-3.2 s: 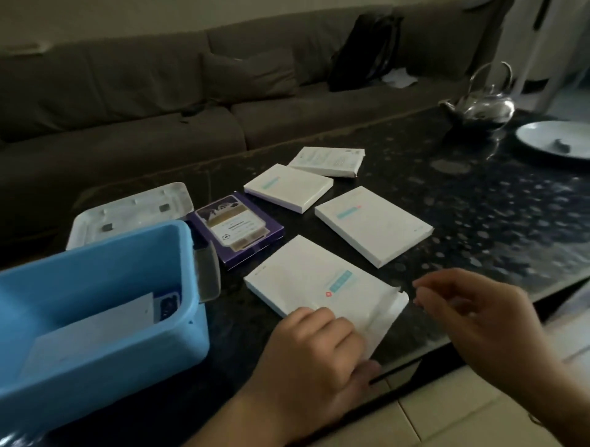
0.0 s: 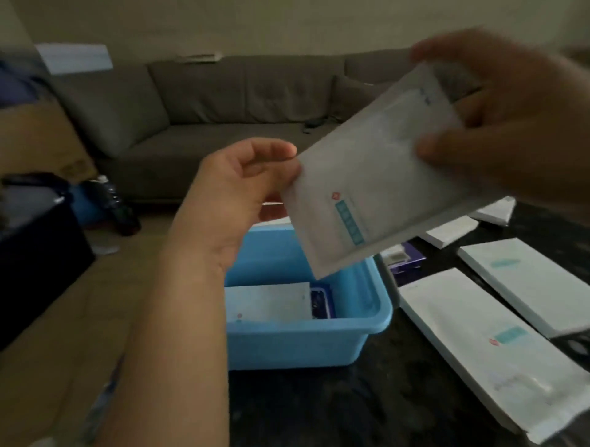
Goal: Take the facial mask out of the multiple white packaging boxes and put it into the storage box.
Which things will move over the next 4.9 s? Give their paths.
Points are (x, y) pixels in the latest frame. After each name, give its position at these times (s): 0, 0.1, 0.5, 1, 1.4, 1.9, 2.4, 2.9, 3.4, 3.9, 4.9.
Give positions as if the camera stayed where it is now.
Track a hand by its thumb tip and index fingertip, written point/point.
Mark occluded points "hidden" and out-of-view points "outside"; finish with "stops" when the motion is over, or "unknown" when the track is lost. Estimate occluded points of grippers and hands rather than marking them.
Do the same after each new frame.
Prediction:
white mask box: (493, 346) (493, 346) (493, 346) (493, 346) (493, 346) (493, 346) (485, 338) (503, 334) (494, 364) (515, 366) (550, 373)
white facial mask sachet: (383, 175) (337, 200) (271, 283) (261, 302) (248, 304) (262, 304) stops
left hand: (302, 167)/(297, 157) (253, 177)/(258, 169) (221, 213)/(216, 200) (217, 205)/(211, 194) (214, 202)/(208, 194) (230, 183)/(221, 176) (512, 409)/(503, 375) outside (545, 279)/(567, 277) (524, 294)/(548, 292) outside/(556, 312)

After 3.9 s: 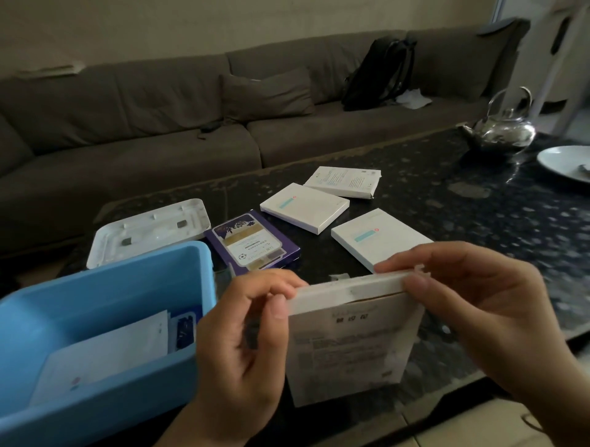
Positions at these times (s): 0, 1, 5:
white mask box: (352, 336) (356, 341) (261, 240)
white mask box: (378, 238) (378, 238) (340, 312)
left hand: (282, 289)/(297, 283) (323, 317)/(309, 299) (324, 290)/(334, 279)
right hand: (412, 280)/(395, 267) (342, 281)/(357, 310) (379, 306)/(364, 310)

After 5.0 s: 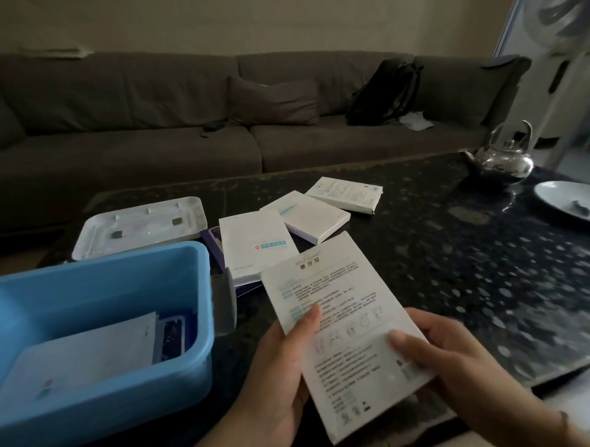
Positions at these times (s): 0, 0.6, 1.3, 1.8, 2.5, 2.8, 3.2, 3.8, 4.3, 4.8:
white mask box: (346, 332) (355, 339) (348, 347) (347, 349) (347, 345) (360, 349) (372, 357) (362, 362) (358, 368) (374, 378)
left hand: (328, 306)/(338, 294) (346, 374)/(358, 349) (340, 378)/(353, 355) (340, 382)/(352, 358) (339, 379)/(353, 352) (335, 391)/(339, 354) (337, 391)/(352, 364) (329, 405)/(328, 367) (328, 403)/(334, 370) (341, 403)/(352, 383)
right hand: (384, 327)/(366, 330) (357, 296)/(361, 241) (375, 297)/(370, 265) (384, 289)/(372, 270) (383, 280)/(380, 280) (427, 243)/(423, 253) (449, 231)/(426, 247) (424, 310)/(408, 271) (419, 302)/(400, 255) (434, 334)/(406, 257)

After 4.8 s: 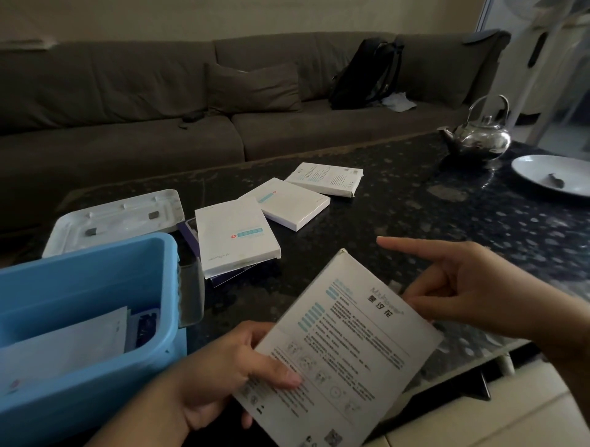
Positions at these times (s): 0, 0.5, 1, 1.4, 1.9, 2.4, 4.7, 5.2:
white mask box: (339, 355) (364, 353) (335, 297) (319, 316) (313, 319) (313, 291) (328, 289) (356, 318)
white facial mask sachet: hidden hidden hidden hidden hidden hidden (406, 379) (340, 297)
left hand: (308, 382)/(321, 362) (308, 385)/(323, 355) (314, 335)/(306, 307) (273, 311)/(267, 297) (207, 314)/(260, 299) (260, 301)/(273, 283) (335, 362)/(340, 333) (378, 353)/(393, 343)
right hand: (400, 309)/(371, 235) (398, 270)/(362, 221) (406, 256)/(393, 208) (334, 265)/(363, 297) (326, 287)/(349, 256) (357, 269)/(354, 257) (445, 403)/(442, 408) unknown

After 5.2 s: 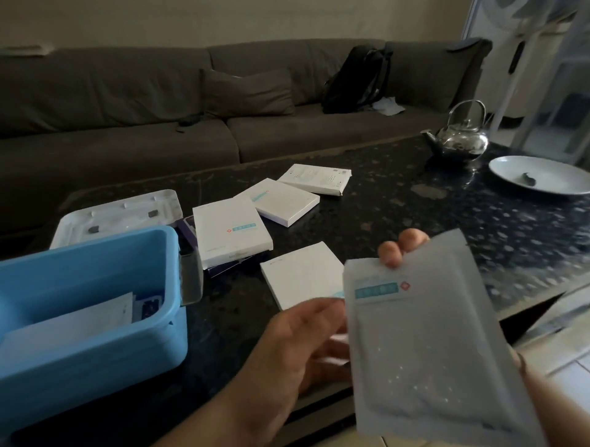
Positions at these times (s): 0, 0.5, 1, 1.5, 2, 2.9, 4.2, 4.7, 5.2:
white mask box: (304, 275) (304, 275) (304, 275) (304, 275) (304, 275) (329, 305) (316, 279) (326, 316) (326, 316)
white facial mask sachet: (315, 270) (253, 199) (38, 235) (53, 326) (41, 345) (57, 332) stops
white facial mask sachet: hidden hidden hidden hidden hidden hidden (335, 337) (322, 307) (307, 270)
left hand: (350, 315)/(366, 312) (252, 227)/(240, 207) outside outside outside (329, 376)/(318, 352) (281, 285)/(279, 302) (362, 332)/(369, 330) (310, 281)/(315, 265)

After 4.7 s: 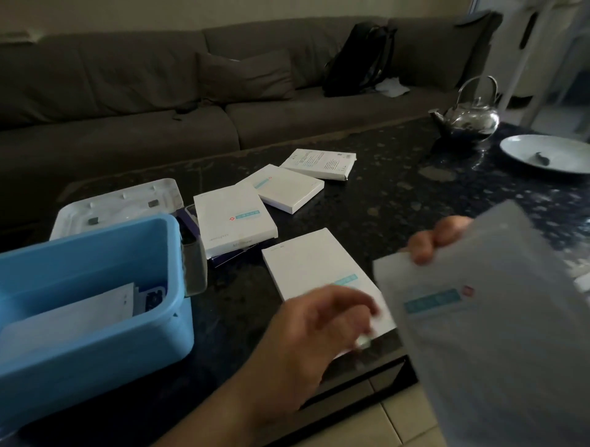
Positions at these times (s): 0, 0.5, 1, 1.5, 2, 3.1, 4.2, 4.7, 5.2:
white mask box: (318, 275) (318, 275) (318, 275) (318, 275) (318, 275) (318, 275) (318, 275) (318, 275) (332, 281)
white facial mask sachet: (334, 294) (322, 257) (238, 191) (64, 204) (42, 308) (46, 340) (27, 353) (67, 322) (67, 322)
left hand: (378, 321)/(382, 318) (319, 269)/(324, 251) (119, 167)/(156, 151) outside outside outside outside outside (349, 369)/(344, 318)

